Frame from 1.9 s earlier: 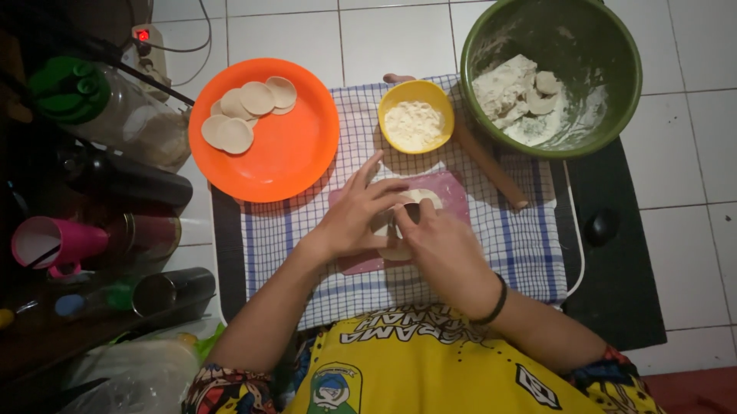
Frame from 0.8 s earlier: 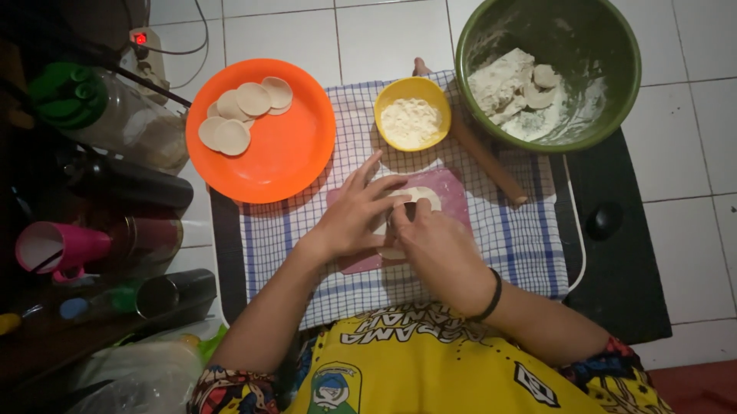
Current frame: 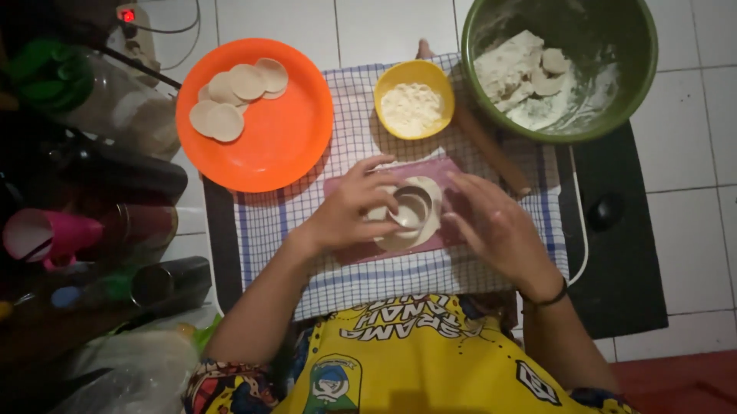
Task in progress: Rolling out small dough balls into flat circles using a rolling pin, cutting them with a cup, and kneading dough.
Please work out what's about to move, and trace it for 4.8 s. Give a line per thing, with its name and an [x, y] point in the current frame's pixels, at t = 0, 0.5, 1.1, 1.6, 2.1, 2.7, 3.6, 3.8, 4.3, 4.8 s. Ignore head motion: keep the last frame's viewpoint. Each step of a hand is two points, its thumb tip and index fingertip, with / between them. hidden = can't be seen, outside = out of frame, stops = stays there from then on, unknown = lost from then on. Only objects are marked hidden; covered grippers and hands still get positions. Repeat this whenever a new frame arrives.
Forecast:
round metal cutter cup: [408, 209] [357, 158] [359, 125] stops
thin dough circle: hidden [407, 215] [407, 215] [407, 215] [405, 214] [411, 210] [415, 214] [414, 209] [413, 203] [411, 196]
left hand: [404, 231]/[398, 215] [362, 159]/[354, 156] [376, 155]/[368, 139] [399, 202]/[400, 195] [400, 206]/[404, 199] [402, 219]/[400, 205] [409, 222]/[406, 218] [409, 216]/[409, 212] [403, 210]/[407, 195] [406, 210]/[408, 183]
right hand: [451, 219]/[448, 178] [441, 209]/[442, 193] [423, 218]/[423, 203] [418, 241]/[414, 229] [417, 241]/[415, 227] [425, 205]/[421, 199] [418, 225]/[414, 206] [419, 214]/[417, 209] [422, 209]/[423, 205] [421, 197]/[421, 189]

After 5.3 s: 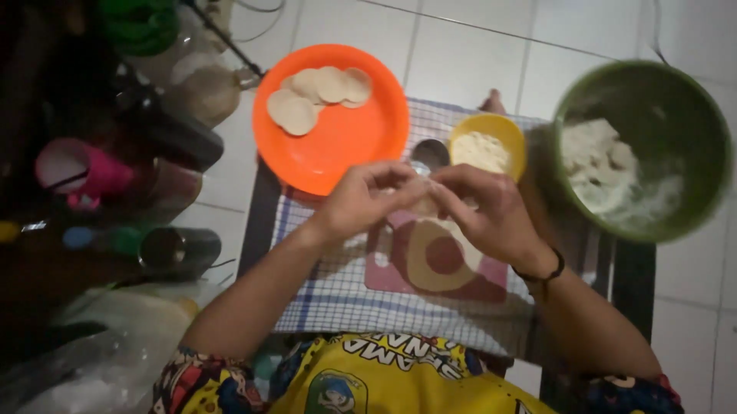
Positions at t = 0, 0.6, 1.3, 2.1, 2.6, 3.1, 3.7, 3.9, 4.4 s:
piece of dough: [443, 254] [443, 254] [443, 254] [432, 246] [424, 233] [438, 245] [433, 236] [448, 228] [443, 231]
thin dough circle: [425, 198] [311, 132] [301, 140] [307, 127] stops
left hand: [426, 201]/[425, 181] [292, 120]/[293, 114] [277, 123]/[278, 121] [355, 251]/[379, 199] [428, 252]/[439, 195] [457, 245]/[456, 236] [453, 242]/[456, 237] [454, 245]/[459, 229] [452, 244]/[462, 195]
right hand: [427, 187]/[423, 185] [310, 117]/[307, 111] [301, 126]/[298, 121] [447, 198]/[438, 182] [454, 255]/[465, 210] [473, 234]/[469, 228] [453, 244]/[451, 222] [468, 233]/[464, 216] [487, 220]/[466, 214]

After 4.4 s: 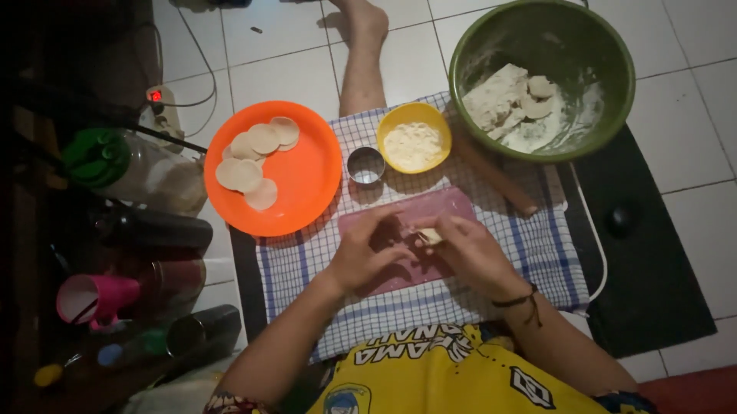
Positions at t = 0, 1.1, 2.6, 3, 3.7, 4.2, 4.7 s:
piece of dough: [430, 237] [392, 239] [389, 238] [390, 238] [391, 237] [387, 243] [387, 232]
left hand: [416, 256]/[405, 207] [383, 210]/[416, 213] [374, 200]/[400, 201] [374, 199]/[398, 200] [368, 192]/[396, 198] [362, 195]/[395, 203] [361, 195]/[393, 200]
right hand: [437, 222]/[420, 222] [389, 239]/[378, 250] [375, 257]/[358, 254] [385, 237]/[371, 242] [389, 255]/[370, 236] [380, 251]/[381, 265] [383, 236]/[363, 224]

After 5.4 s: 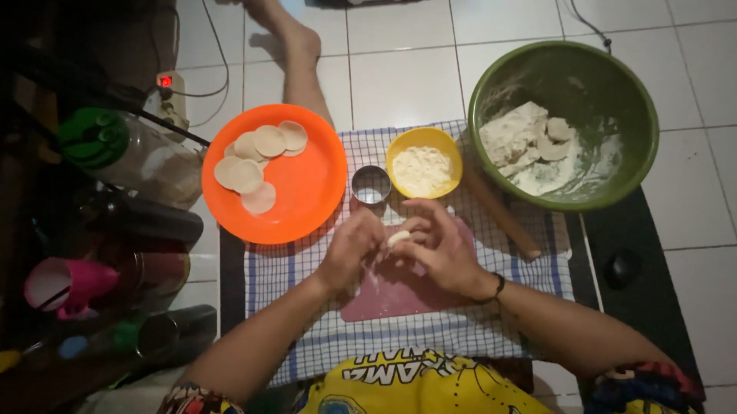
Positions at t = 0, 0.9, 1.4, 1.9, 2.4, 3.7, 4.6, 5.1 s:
left hand: [370, 222]/[378, 241] [394, 237]/[392, 267] [396, 233]/[396, 254] [402, 239]/[404, 264] [395, 236]/[395, 264] [388, 225]/[395, 250] [394, 233]/[399, 242] [395, 241]/[389, 243]
right hand: [396, 245]/[407, 198] [409, 235]/[408, 257] [404, 242]/[413, 268] [399, 243]/[407, 265] [394, 245]/[407, 271] [395, 258]/[408, 275] [395, 252]/[410, 274] [384, 272]/[406, 277]

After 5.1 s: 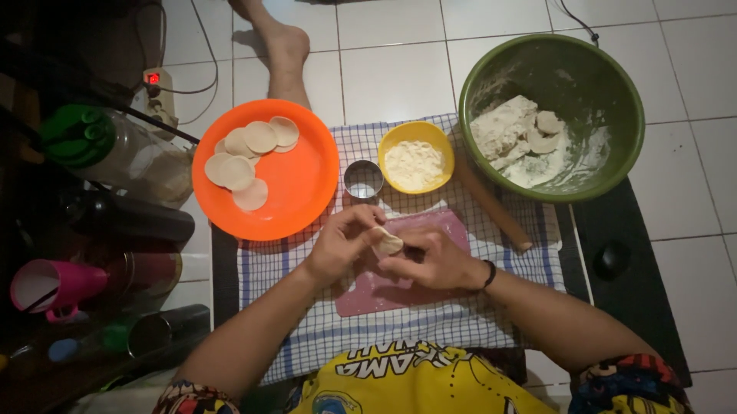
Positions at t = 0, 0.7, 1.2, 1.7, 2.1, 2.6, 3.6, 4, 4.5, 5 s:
left hand: [388, 234]/[382, 236] [392, 237]/[390, 235] [394, 235]/[387, 239] [393, 235]/[397, 218] [393, 237]/[392, 231] [387, 229]/[387, 234] [387, 236]/[380, 236] [385, 229]/[387, 227] [381, 226]/[381, 228] [390, 231]/[391, 228]
right hand: [377, 264]/[400, 269] [390, 241]/[387, 249] [387, 240]/[390, 251] [390, 233]/[394, 248] [384, 237]/[389, 252] [378, 252]/[390, 252] [384, 246]/[392, 245] [382, 245]/[392, 259] stops

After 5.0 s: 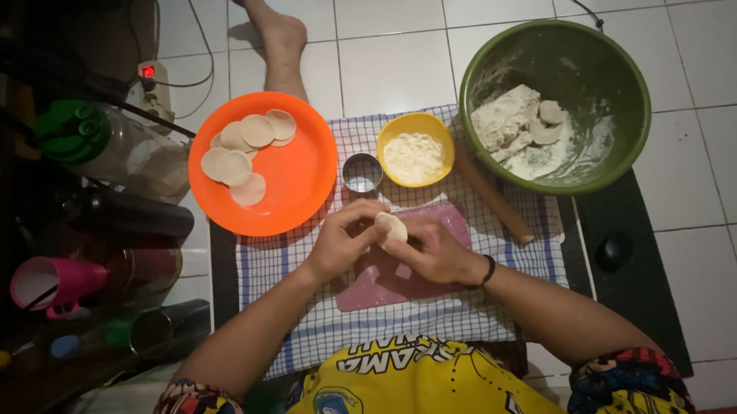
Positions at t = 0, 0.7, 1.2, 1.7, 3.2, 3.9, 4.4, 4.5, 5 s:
right hand: [380, 242]/[396, 253] [383, 235]/[394, 253] [385, 233]/[386, 234] [386, 231]/[384, 237] [386, 227]/[395, 242] [371, 255]/[384, 257] [385, 232]/[387, 242] [385, 233]/[387, 243] [396, 246]/[406, 241]

